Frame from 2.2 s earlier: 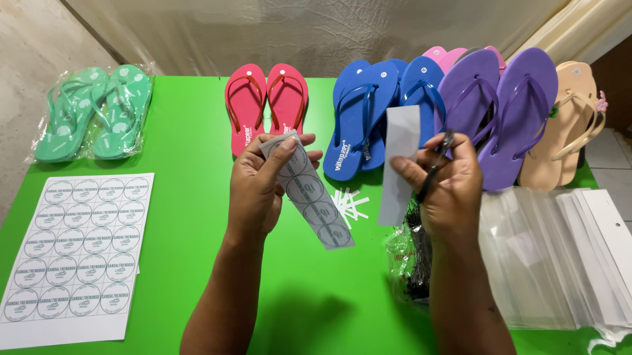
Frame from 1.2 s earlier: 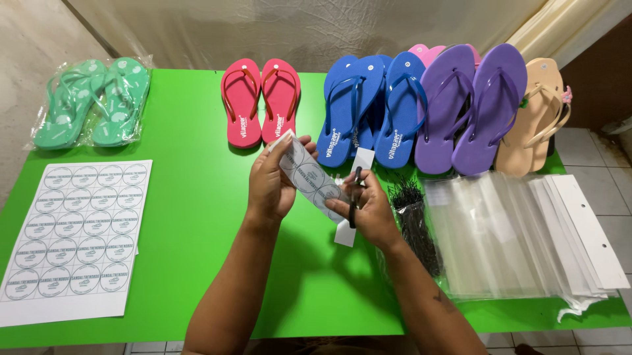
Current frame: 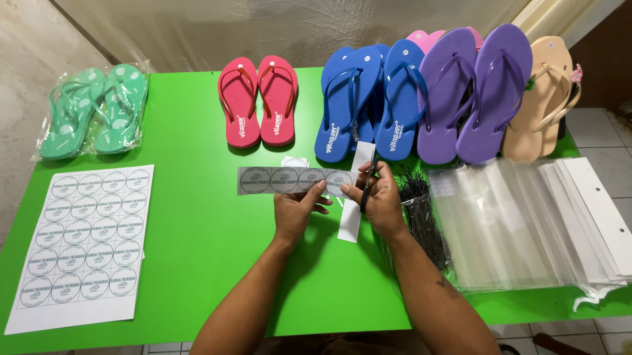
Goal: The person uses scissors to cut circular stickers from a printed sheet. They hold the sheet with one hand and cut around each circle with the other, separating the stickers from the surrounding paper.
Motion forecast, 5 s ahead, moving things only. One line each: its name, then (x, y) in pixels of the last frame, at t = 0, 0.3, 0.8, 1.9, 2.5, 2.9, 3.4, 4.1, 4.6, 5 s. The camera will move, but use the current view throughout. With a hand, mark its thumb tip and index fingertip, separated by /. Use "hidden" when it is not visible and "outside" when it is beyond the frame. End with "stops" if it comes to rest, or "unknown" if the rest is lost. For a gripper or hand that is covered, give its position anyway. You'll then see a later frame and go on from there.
strip of round printed stickers: (295, 181) (297, 180) (306, 178) (300, 190) (271, 184) (276, 183) stops
black scissors: (368, 181) (369, 180) (371, 182) (367, 184) (337, 206) stops
left hand: (322, 185)/(324, 183) (334, 188)/(334, 185) (340, 191)/(341, 189) (341, 196)/(340, 194) (303, 170)/(308, 167) (311, 174)/(314, 171) stops
right hand: (344, 187)/(361, 169) (345, 186)/(361, 168) (347, 186)/(360, 167) (345, 194)/(353, 168) (328, 212)/(333, 231) (322, 214)/(331, 226) (321, 213)/(331, 225) (321, 212)/(332, 225) stops

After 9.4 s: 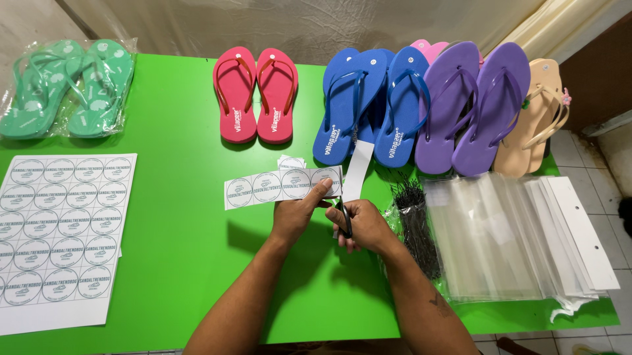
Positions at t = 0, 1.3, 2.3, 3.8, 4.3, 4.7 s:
strip of round printed stickers: (282, 186) (283, 187) (282, 186) (283, 164) (306, 176) (305, 179)
left hand: (326, 182)/(328, 183) (327, 182)/(329, 187) (325, 179)/(326, 180) (300, 166)/(302, 167) (323, 179)/(325, 176) (324, 181)/(328, 180)
right hand: (328, 210)/(340, 229) (328, 209)/(341, 229) (335, 198)/(343, 224) (330, 218)/(333, 233) stops

